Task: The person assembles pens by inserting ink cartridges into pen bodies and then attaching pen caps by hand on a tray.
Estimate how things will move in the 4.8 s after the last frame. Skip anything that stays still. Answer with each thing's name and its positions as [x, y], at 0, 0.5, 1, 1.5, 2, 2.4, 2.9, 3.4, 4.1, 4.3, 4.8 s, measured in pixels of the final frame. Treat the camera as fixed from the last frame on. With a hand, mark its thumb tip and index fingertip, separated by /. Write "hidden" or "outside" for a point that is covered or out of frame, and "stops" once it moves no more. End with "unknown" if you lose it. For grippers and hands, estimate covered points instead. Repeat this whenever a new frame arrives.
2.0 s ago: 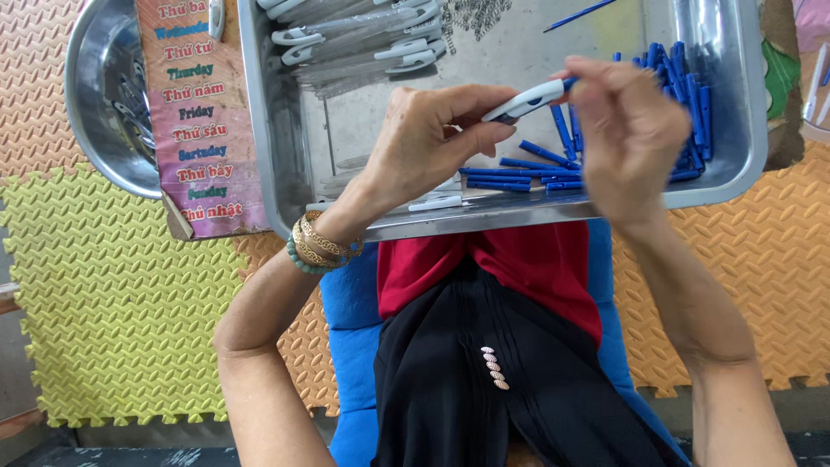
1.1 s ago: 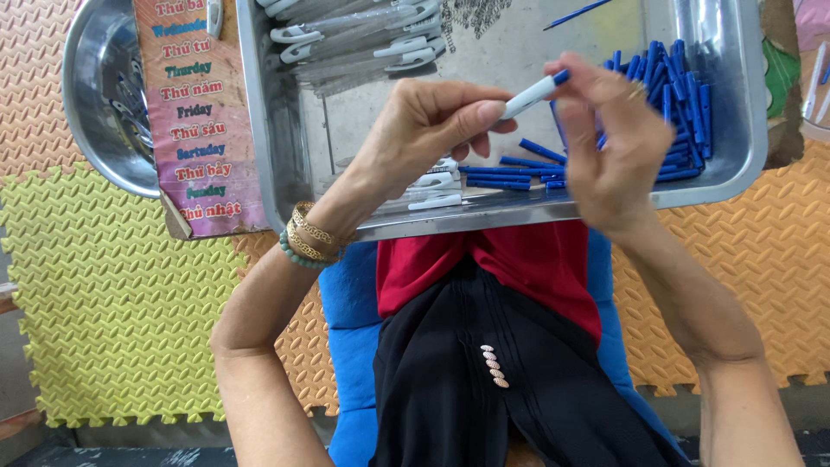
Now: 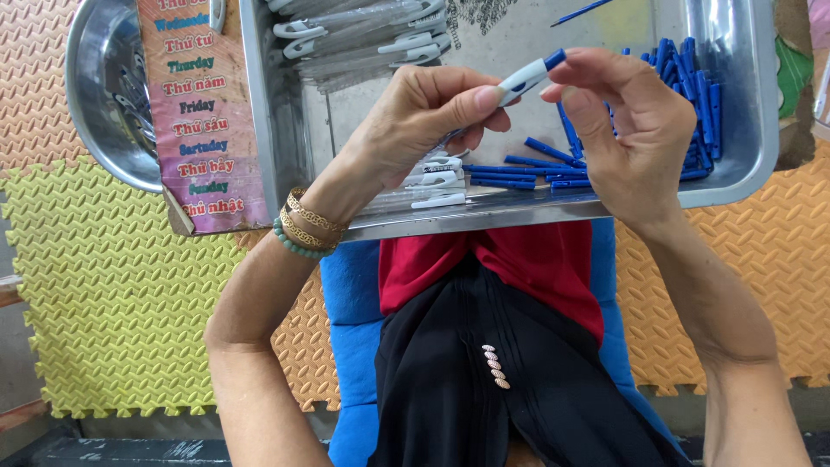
clear pen body with white clip: [485, 104] [106, 63] hidden hidden hidden hidden hidden hidden hidden hidden hidden
blue pen cap tube: [554, 60] [108, 29] hidden hidden hidden hidden hidden hidden hidden hidden hidden
thin blue ink cartridge: [582, 12] [582, 12] [577, 21] [599, 25] [562, 78] [563, 84] [558, 83] [545, 101] [540, 81] [511, 41] hidden
small metal spring: hidden hidden hidden hidden [505, 35] [527, 62] [535, 78] [522, 106] hidden hidden hidden
clear pen body with white clip: hidden hidden hidden hidden [439, 112] [441, 104] [444, 95] [446, 108] [474, 101] [451, 86] [462, 111]
blue pen cap tube: [554, 153] [554, 153] [554, 153] [554, 153] [554, 153] [554, 153] [554, 153] [554, 153] [554, 153] [554, 153] [567, 102]
left hand: [489, 101]/[513, 100] [129, 77]/[116, 53] [430, 53]/[433, 35] [456, 45]/[443, 38] [492, 19]/[503, 19] [507, 38]/[520, 38] [483, 105]/[476, 68] [445, 114]/[443, 102] [469, 105]/[485, 89] [460, 99]/[477, 74] [473, 128]/[498, 79]

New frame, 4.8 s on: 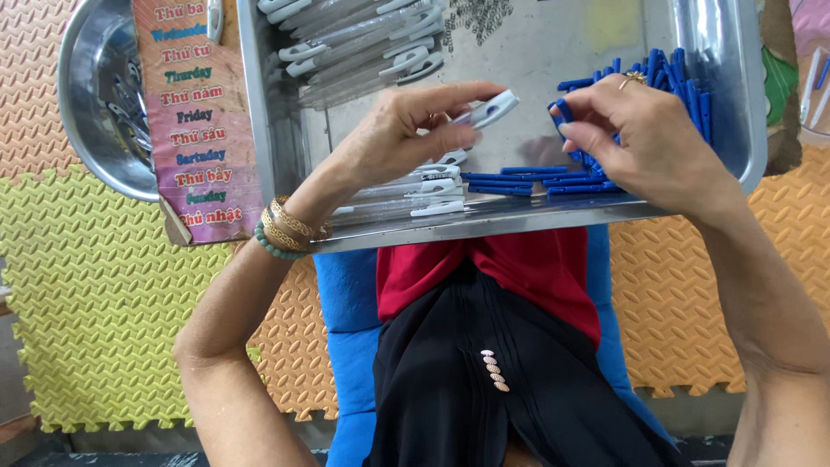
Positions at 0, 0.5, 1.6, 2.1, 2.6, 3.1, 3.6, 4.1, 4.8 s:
clear pen body with white clip: [464, 123] [469, 131] [486, 137] [484, 146] [486, 146] [477, 143] [475, 150] [473, 150] [478, 158]
blue pen cap tube: [565, 114] [560, 115] [577, 92] [573, 104] [569, 108] [601, 86] [573, 105] [566, 101] [564, 118]
left hand: [475, 139]/[499, 92] [486, 142]/[514, 102] [492, 144]/[526, 103] [488, 145]/[525, 128] [491, 145]/[527, 128] [482, 141]/[520, 124] [482, 148]/[519, 124] [478, 147]/[519, 117] [483, 154]/[527, 126]
right hand: [564, 132]/[559, 114] [550, 134]/[551, 98] [600, 72]/[592, 58] [580, 89]/[590, 73] [566, 95]/[597, 83] [628, 61]/[661, 54] [591, 78]/[630, 78] [584, 90]/[584, 70] [571, 108]/[585, 92]

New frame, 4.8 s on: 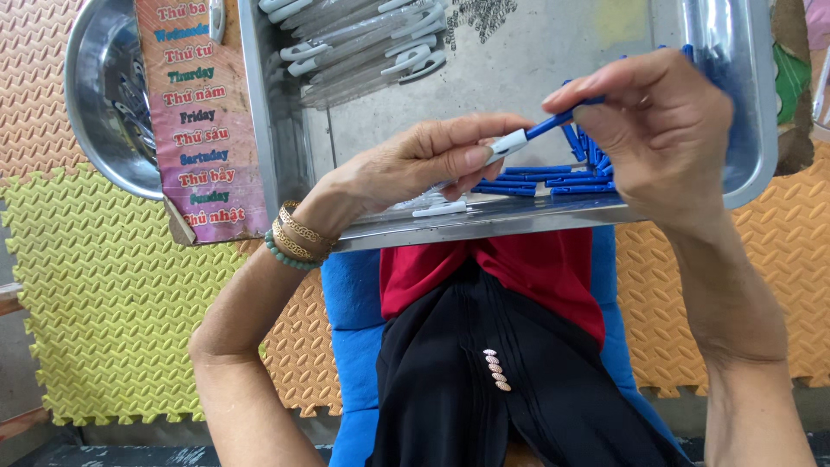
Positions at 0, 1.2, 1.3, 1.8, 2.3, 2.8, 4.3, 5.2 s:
clear pen body with white clip: [477, 157] [476, 151] [472, 150] [479, 149] [480, 147] [474, 138] [474, 138] [104, 67]
blue pen cap tube: [565, 115] [569, 105] [567, 100] [560, 114] [552, 114] [536, 98] [536, 98] [107, 29]
left hand: [483, 153]/[528, 123] [482, 148]/[527, 117] [479, 147]/[525, 116] [485, 145]/[530, 115] [485, 142]/[531, 113] [492, 128]/[534, 107] [492, 128]/[524, 115] [122, 80]/[125, 95]
right hand: [573, 105]/[588, 89] [589, 89]/[611, 61] [586, 85]/[594, 60] [580, 88]/[597, 85] [566, 93]/[581, 88] [553, 117]/[541, 96] [548, 116]/[542, 101] unknown

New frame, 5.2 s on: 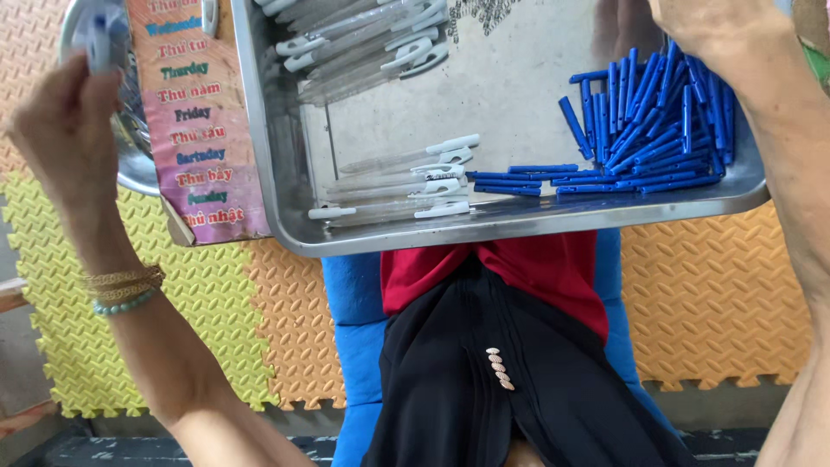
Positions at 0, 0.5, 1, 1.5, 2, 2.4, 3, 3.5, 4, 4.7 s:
thin blue ink cartridge: hidden hidden outside [589, 57] [577, 75] [568, 80] [559, 103] [545, 113] [528, 117] hidden
small metal spring: hidden hidden hidden [499, 39] [512, 65] [515, 74] [521, 107] [503, 122] hidden hidden
clear pen body with white clip: [410, 154] [410, 154] [410, 154] [410, 154] [410, 154] [410, 154] [425, 143] [436, 136] [466, 130] [468, 126]
left hand: [118, 76]/[121, 91] [374, 40]/[406, 12] [486, 3]/[490, 8] [477, 33]/[500, 32] [487, 59]/[510, 52] [491, 72]/[515, 63] [445, 138]/[437, 127] [460, 132]/[467, 121] [495, 133]/[506, 107] [496, 140]/[521, 92]

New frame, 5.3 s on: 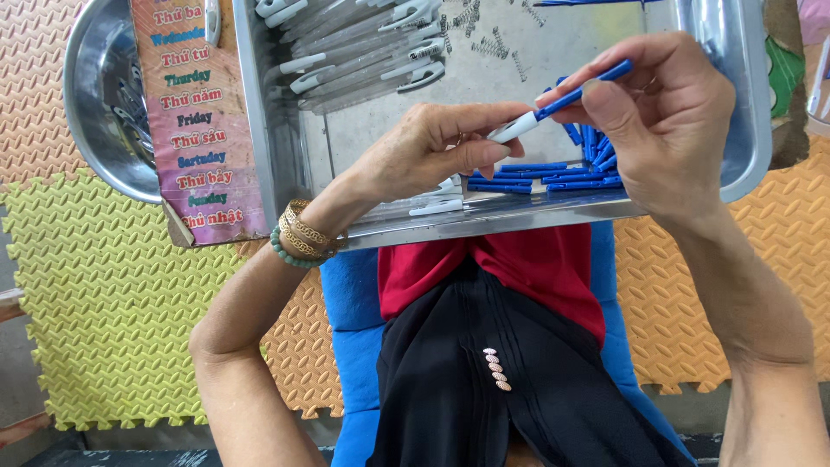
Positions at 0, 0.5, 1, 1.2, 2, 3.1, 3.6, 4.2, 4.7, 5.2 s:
clear pen body with white clip: [482, 141] [482, 145] [469, 139] [469, 139] [474, 145] [423, 98] hidden hidden hidden hidden
blue pen cap tube: [584, 90] [579, 96] [596, 88] [587, 91] [580, 108] [475, 59] hidden hidden hidden hidden
thin blue ink cartridge: hidden hidden hidden hidden hidden hidden hidden [613, 13] [558, 109] [554, 136]
small metal spring: hidden hidden hidden hidden hidden hidden hidden hidden [527, 27] [513, 85]
left hand: [502, 153]/[530, 108] [497, 158]/[534, 112] [492, 150]/[529, 115] [491, 149]/[527, 113] [499, 156]/[535, 111] [430, 116]/[455, 79] [121, 95]/[88, 69] [532, 57]/[521, 57] [510, 37]/[529, 26] [505, 84]/[524, 69]
right hand: [585, 85]/[596, 67] [575, 89]/[589, 73] [603, 79]/[620, 59] [591, 87]/[608, 60] [569, 101]/[588, 93] [592, 96]/[609, 45] unknown

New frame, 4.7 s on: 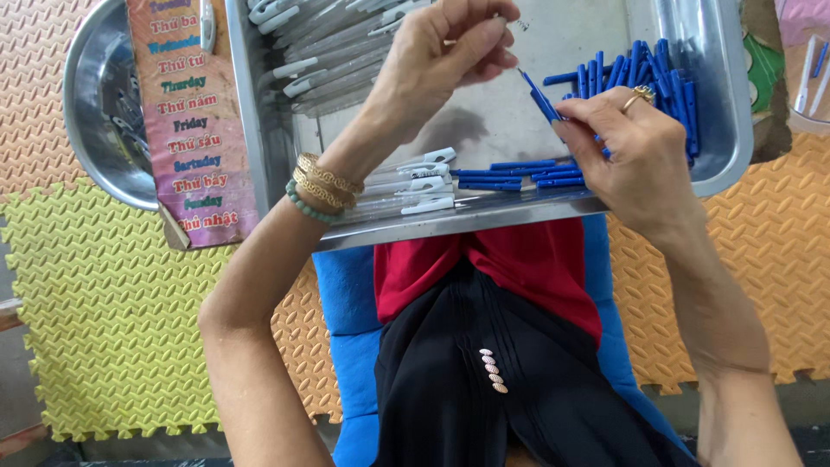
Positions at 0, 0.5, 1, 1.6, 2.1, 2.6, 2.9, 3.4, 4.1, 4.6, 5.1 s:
thin blue ink cartridge: [547, 104] [544, 130] [536, 128] [529, 148] [508, 164] [509, 158] hidden hidden hidden hidden hidden
small metal spring: [514, 22] [501, 79] [507, 98] [507, 138] [485, 163] [486, 159] hidden hidden hidden hidden hidden
clear pen body with white clip: hidden hidden hidden [404, 171] [410, 166] [418, 165] [433, 171] [429, 146] [453, 133] [462, 145] [464, 143]
blue pen cap tube: hidden hidden hidden hidden hidden hidden hidden [510, 158] [552, 95] [561, 86] [558, 83]
left hand: [497, 32]/[516, 21] [493, 77]/[511, 63] [505, 103]/[521, 91] [411, 171]/[413, 159] [425, 172]/[427, 153] [430, 170]/[438, 151] [455, 178]/[464, 150] [447, 154]/[457, 122] [466, 133]/[490, 92] [484, 155]/[508, 109] [473, 149]/[506, 113]
right hand: [557, 124]/[561, 101] [551, 148]/[552, 128] [541, 139]/[540, 122] [540, 160]/[533, 140] [545, 155]/[516, 150] [555, 150]/[522, 142] [524, 157]/[483, 148] [516, 169]/[502, 152] [536, 112]/[565, 47] [556, 88]/[595, 48] [556, 72]/[579, 49]

